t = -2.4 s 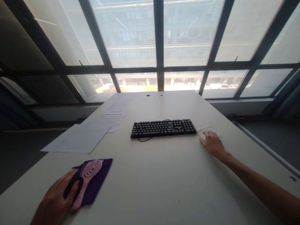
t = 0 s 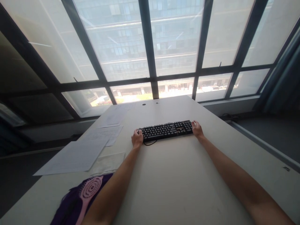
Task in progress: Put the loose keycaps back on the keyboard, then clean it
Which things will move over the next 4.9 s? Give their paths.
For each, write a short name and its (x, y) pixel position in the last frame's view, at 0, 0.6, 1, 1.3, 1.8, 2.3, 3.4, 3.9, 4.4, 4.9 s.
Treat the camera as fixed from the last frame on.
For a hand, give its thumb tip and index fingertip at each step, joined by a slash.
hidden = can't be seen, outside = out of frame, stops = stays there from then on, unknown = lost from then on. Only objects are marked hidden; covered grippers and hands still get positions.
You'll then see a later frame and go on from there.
black keyboard: (166, 130) (164, 128) (165, 120) (167, 113) (169, 119) (171, 118) (166, 114) (164, 115) (169, 112) (161, 122)
left hand: (139, 130)/(138, 129) (136, 127)/(136, 125) (132, 118)/(134, 116) (131, 114)/(134, 112) (138, 122)/(137, 121) (141, 124)/(144, 121) (138, 120)/(137, 116) (135, 120)/(135, 116) (133, 121)/(133, 116) (133, 120)/(135, 132)
right hand: (192, 121)/(192, 120) (192, 119)/(192, 118) (199, 112)/(195, 112) (203, 109)/(200, 106) (202, 112)/(202, 110) (207, 113)/(206, 108) (161, 114)/(161, 108) (197, 104)/(193, 102) (199, 109)/(199, 101) (187, 110)/(188, 113)

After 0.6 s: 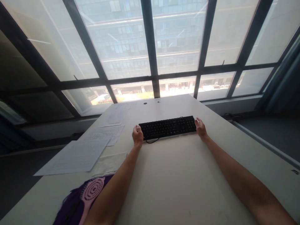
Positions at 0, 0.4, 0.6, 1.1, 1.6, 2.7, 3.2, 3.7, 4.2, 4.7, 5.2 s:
black keyboard: (167, 128) (168, 119) (170, 113) (173, 119) (175, 117) (170, 113) (168, 114) (172, 112) (164, 122) (162, 129) (165, 129)
left hand: (138, 126)/(138, 124) (134, 118)/(136, 116) (133, 113)/(136, 112) (141, 122)/(139, 121) (143, 123)/(146, 121) (140, 120)/(139, 116) (137, 119)/(138, 115) (135, 120)/(135, 115) (135, 120)/(137, 132) (137, 128)/(138, 136) (140, 132)/(138, 134)
right hand: (195, 119)/(195, 117) (203, 112)/(198, 112) (208, 108)/(205, 106) (207, 112)/(206, 110) (211, 113)/(211, 107) (164, 114)/(164, 108) (202, 104)/(197, 102) (204, 108)/(203, 100) (190, 110)/(191, 113) (185, 118)/(186, 121) (189, 121)/(188, 123)

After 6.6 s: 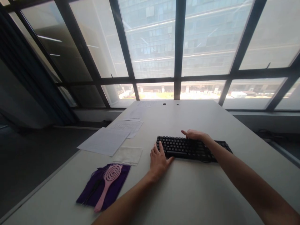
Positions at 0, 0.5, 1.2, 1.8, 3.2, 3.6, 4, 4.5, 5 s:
black keyboard: (193, 149) (201, 156) (200, 155) (199, 156) (200, 155) stops
white cleaning wipe: (127, 156) (127, 156) (148, 142) (168, 156) (167, 166) (167, 168) (168, 173) (166, 169) (169, 168)
left hand: (172, 157)/(160, 141) (167, 164)/(159, 147) (147, 142)/(148, 140) (156, 134)/(159, 136) (163, 136)/(166, 139) stops
right hand: (181, 131)/(187, 140) (171, 143)/(176, 146) (173, 143)/(173, 143) (175, 156)/(165, 153) (160, 164)/(160, 151) (160, 165)/(160, 152) (161, 163)/(162, 150) (160, 161)/(160, 150) (163, 158)/(167, 147)

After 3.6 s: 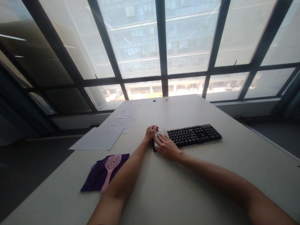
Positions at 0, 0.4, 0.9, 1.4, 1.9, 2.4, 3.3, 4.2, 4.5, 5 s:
left hand: (156, 126)/(158, 129) (155, 126)/(158, 129) (155, 127)/(157, 130) (155, 128)/(158, 130) (155, 127)/(157, 130) (159, 130)/(158, 128) (155, 127)/(156, 127) (155, 128)/(157, 128) (157, 130)/(159, 129) (161, 133)/(160, 129)
right hand: (155, 149)/(154, 138) (156, 146)/(156, 137) (155, 146)/(154, 137) (158, 143)/(160, 134) (157, 143)/(161, 133) (155, 147)/(155, 137) (149, 146)/(151, 134) (153, 149)/(154, 137) (156, 149)/(157, 136) (159, 149)/(157, 141)

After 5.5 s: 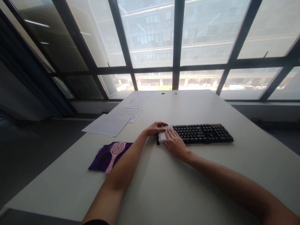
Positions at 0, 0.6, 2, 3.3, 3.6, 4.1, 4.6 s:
left hand: (166, 130)/(168, 126) (167, 127)/(167, 126) (167, 127)/(168, 128) (166, 141)/(168, 132) (168, 142)/(168, 130) (166, 143)/(169, 132) (165, 142)/(170, 132)
right hand: (163, 142)/(165, 131) (163, 142)/(162, 133) (163, 142)/(162, 132) (169, 142)/(164, 132) stops

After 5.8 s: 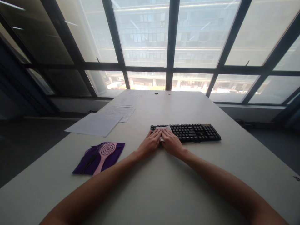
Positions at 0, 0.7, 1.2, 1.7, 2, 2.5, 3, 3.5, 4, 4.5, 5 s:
white cleaning wipe: (163, 131) (162, 130) (163, 130) (164, 130) (164, 131) (163, 132) (163, 132) (164, 125) (157, 128) (168, 126) (160, 128)
right hand: (162, 141)/(160, 131) (162, 140)/(159, 131) (163, 140)/(158, 135) (161, 140)/(161, 130) (161, 140)/(163, 130) (162, 141)/(160, 133) (161, 140)/(157, 135) (167, 126)/(163, 121) (161, 131)/(155, 127) (173, 128)/(167, 123) (165, 132)/(159, 126)

